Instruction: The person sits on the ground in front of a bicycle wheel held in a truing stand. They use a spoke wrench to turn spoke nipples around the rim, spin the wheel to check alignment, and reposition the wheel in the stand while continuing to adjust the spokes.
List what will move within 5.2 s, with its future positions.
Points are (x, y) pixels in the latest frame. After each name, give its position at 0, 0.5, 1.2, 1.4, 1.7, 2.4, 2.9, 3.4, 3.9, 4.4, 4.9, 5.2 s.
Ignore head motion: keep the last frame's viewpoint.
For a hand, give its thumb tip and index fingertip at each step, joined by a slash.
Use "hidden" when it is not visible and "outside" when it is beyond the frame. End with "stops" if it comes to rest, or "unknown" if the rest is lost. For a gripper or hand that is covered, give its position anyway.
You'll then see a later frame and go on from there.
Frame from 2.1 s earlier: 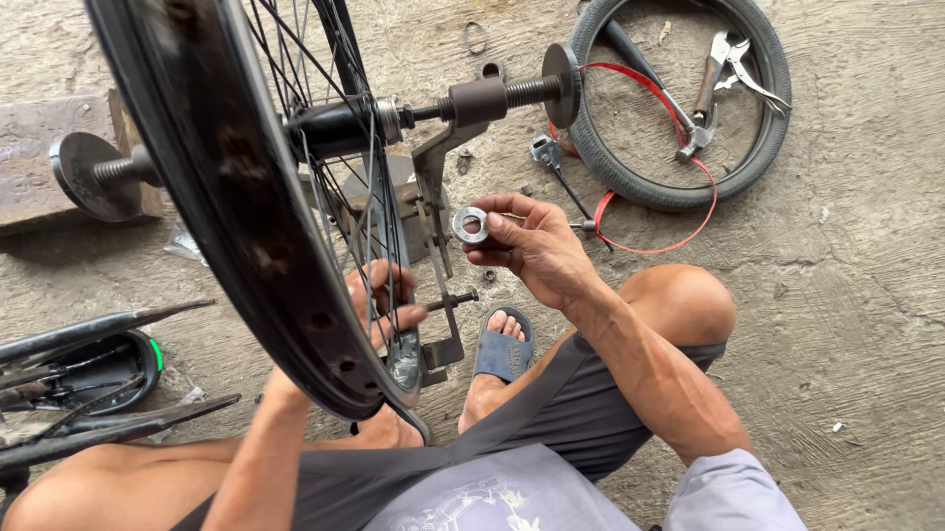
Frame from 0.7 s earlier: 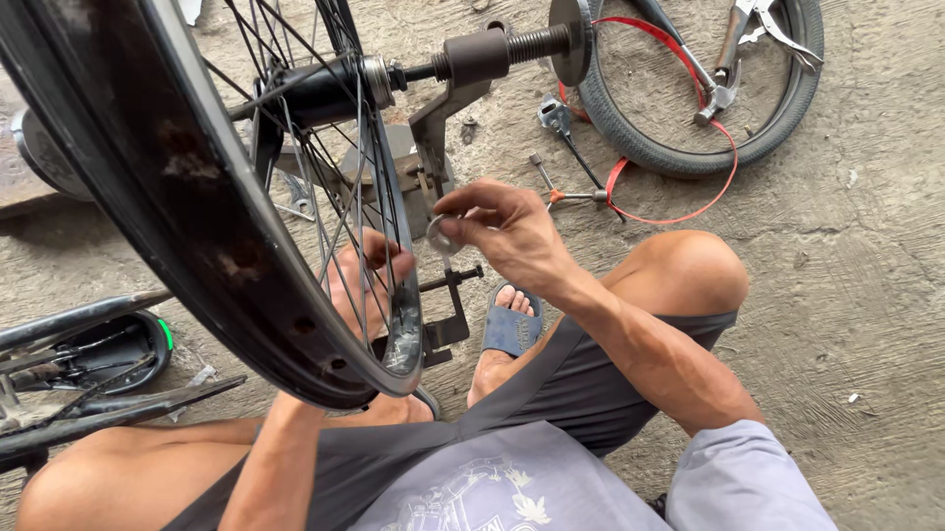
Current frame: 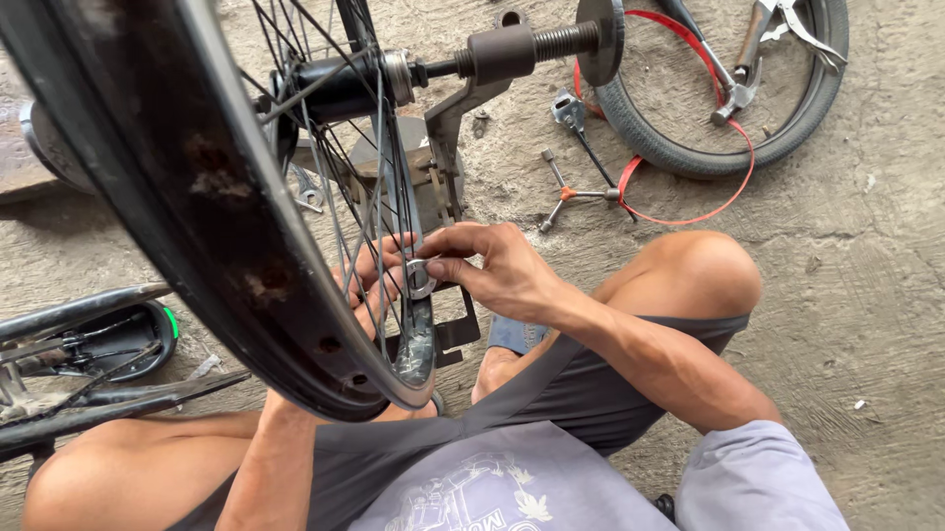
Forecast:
round silver spoke wrench: (419, 277) (418, 280) (410, 274) (410, 271) (409, 273) (409, 271) (405, 269) (412, 275) (412, 274) (415, 278) (443, 234) (445, 247)
left hand: (400, 276)/(405, 263) (399, 279)/(404, 271) (386, 284)/(393, 274) (406, 285)/(397, 277) (412, 291)/(409, 279) (408, 282)/(394, 225) (422, 279)/(387, 244) (405, 267)/(391, 232) (344, 250)/(384, 230) (402, 281)/(397, 247) (390, 251)/(381, 239) (400, 268)/(396, 263)
right hand: (431, 269)/(422, 252) (431, 276)/(420, 258) (428, 281)/(425, 257) (427, 274)/(414, 257) (429, 269)/(418, 254) (422, 266)/(421, 256) (427, 282)/(411, 262) (431, 289)/(429, 265) (429, 279)/(426, 257) (432, 285)/(427, 260) (448, 234)/(430, 226) (450, 252)/(450, 238)

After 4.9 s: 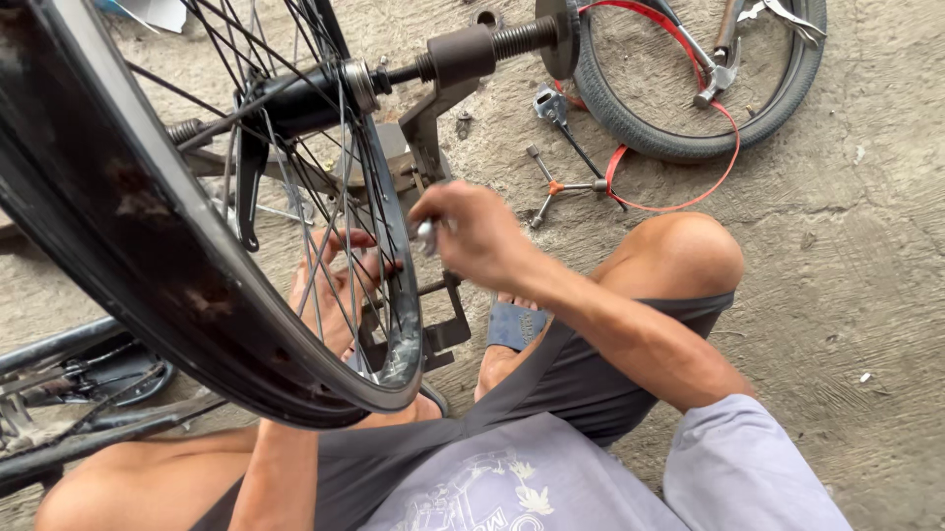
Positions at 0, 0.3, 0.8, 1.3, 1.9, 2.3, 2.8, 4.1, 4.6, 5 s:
round silver spoke wrench: (427, 235) (429, 248) (398, 284) (403, 289) (418, 274) (424, 265) (394, 280) (422, 273) (412, 285) (395, 287)
left hand: (374, 255)/(364, 244) (384, 272)/(379, 267) (399, 298)/(390, 265) (381, 270)/(375, 242) (378, 260)/(379, 257) (380, 264)/(371, 236) (388, 286)/(376, 233) (385, 276)/(388, 248) (366, 267)/(381, 254) (382, 306)/(382, 244)
right hand: (431, 234)/(413, 227) (433, 252)/(433, 238) (408, 277)/(395, 260) (416, 282)/(402, 267) (442, 276)/(424, 257) (442, 272)/(423, 241) (406, 292)/(396, 265) (438, 278)/(423, 243) (429, 293)/(412, 264) (413, 291)/(402, 261)

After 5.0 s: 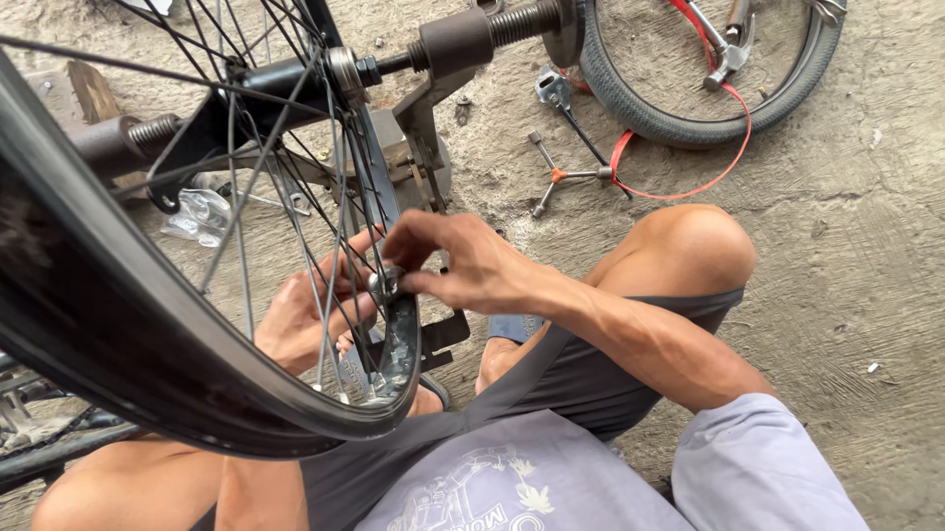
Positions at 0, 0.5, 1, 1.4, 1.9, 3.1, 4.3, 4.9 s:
left hand: (373, 302)/(372, 238) (382, 285)/(372, 249) (387, 298)/(376, 237) (372, 273)/(373, 228) (369, 246)/(359, 233) (374, 286)/(381, 236) (375, 325)/(386, 242) (361, 305)/(375, 235)
right hand: (404, 287)/(392, 257) (409, 272)/(389, 265) (395, 272)/(376, 245) (401, 283)/(367, 246) (364, 284)/(359, 253) (374, 296)/(343, 268) (388, 277)/(368, 252) (394, 288)/(390, 268)

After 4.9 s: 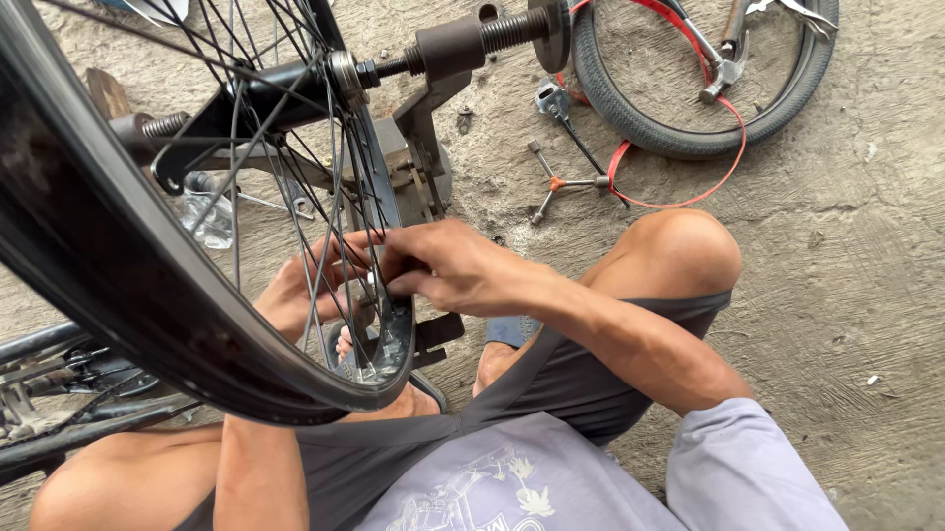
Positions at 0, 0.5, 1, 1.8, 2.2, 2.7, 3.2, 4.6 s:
round silver spoke wrench: (374, 280) (373, 267) (433, 226) (500, 180) stops
black spoked bicycle wheel without tire: (278, 100) (278, 102) (282, 92) (319, 41) (327, 29) (333, 46) (319, 52) (337, 122)
left hand: (359, 307)/(375, 238) (369, 284)/(373, 248) (379, 297)/(381, 233) (344, 73)/(373, 108) (365, 51)/(358, 13) (374, 50)/(367, 17) (381, 63)/(377, 29) (340, 165)/(299, 66)
right hand: (391, 290)/(389, 271) (383, 279)/(383, 261) (435, 216)/(409, 197) (477, 128)/(483, 84) (381, 33)/(403, 29) (397, 84)/(414, 61) (423, 88)/(437, 71) (318, 101)/(340, 77)

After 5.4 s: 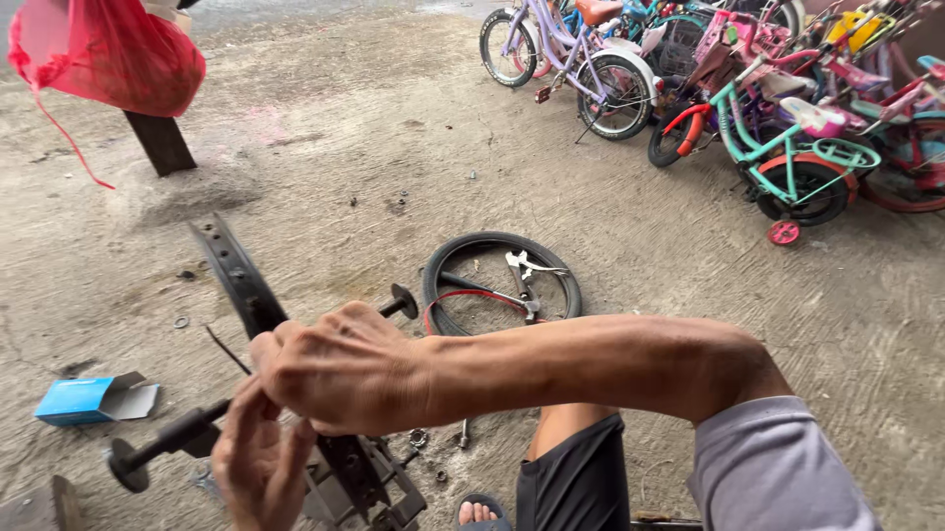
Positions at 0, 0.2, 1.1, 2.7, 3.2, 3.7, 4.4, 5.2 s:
black spoked bicycle wheel without tire: (295, 383) (300, 379) (283, 354) (286, 360) hidden hidden (260, 363) (257, 363)
left hand: (306, 413)/(276, 364) (309, 409)/(280, 360) (335, 369)/(307, 324) (336, 399)/(292, 352) unknown
right hand: (303, 368)/(305, 358) (305, 372)/(304, 355) (330, 333)/(324, 316) (372, 355)/(375, 330) (599, 417)/(596, 410) (580, 445)/(574, 442) (548, 345)/(548, 340) (233, 254)/(197, 233)

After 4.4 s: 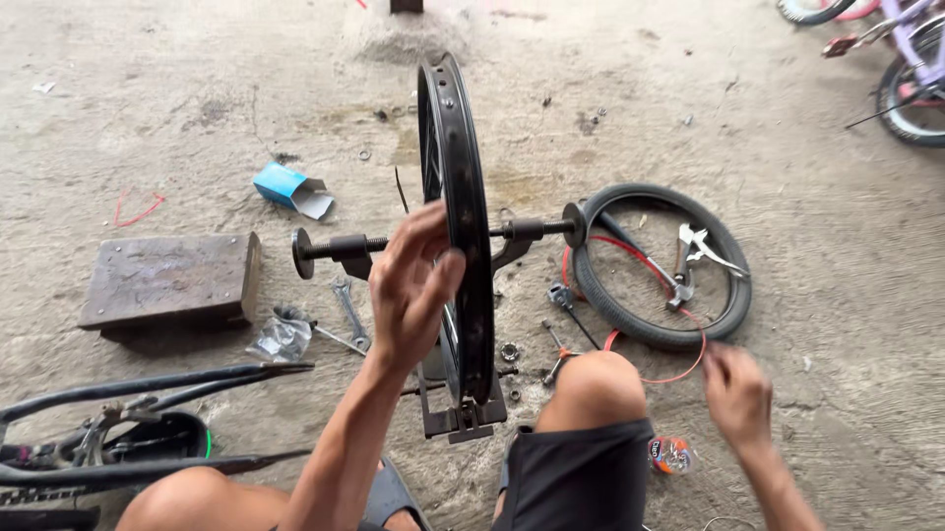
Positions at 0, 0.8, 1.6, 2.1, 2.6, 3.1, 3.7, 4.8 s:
black spoked bicycle wheel without tire: (455, 236) (454, 235) (455, 238) (454, 236) (454, 235) (451, 234) (449, 235) (463, 256)
left hand: (460, 253)/(460, 207) (476, 208)/(464, 142) (482, 215)/(471, 148) (482, 219)/(475, 152) (484, 220)/(479, 156) (480, 219)/(476, 153) (480, 219)/(478, 155) (448, 190)/(451, 164)
right hand: (701, 348)/(703, 342) (476, 127)/(455, 94) (480, 132)/(481, 131) (472, 143)/(477, 134) (475, 143)/(479, 133) (473, 137)/(484, 129) (470, 143)/(479, 130) (462, 147)/(488, 147)

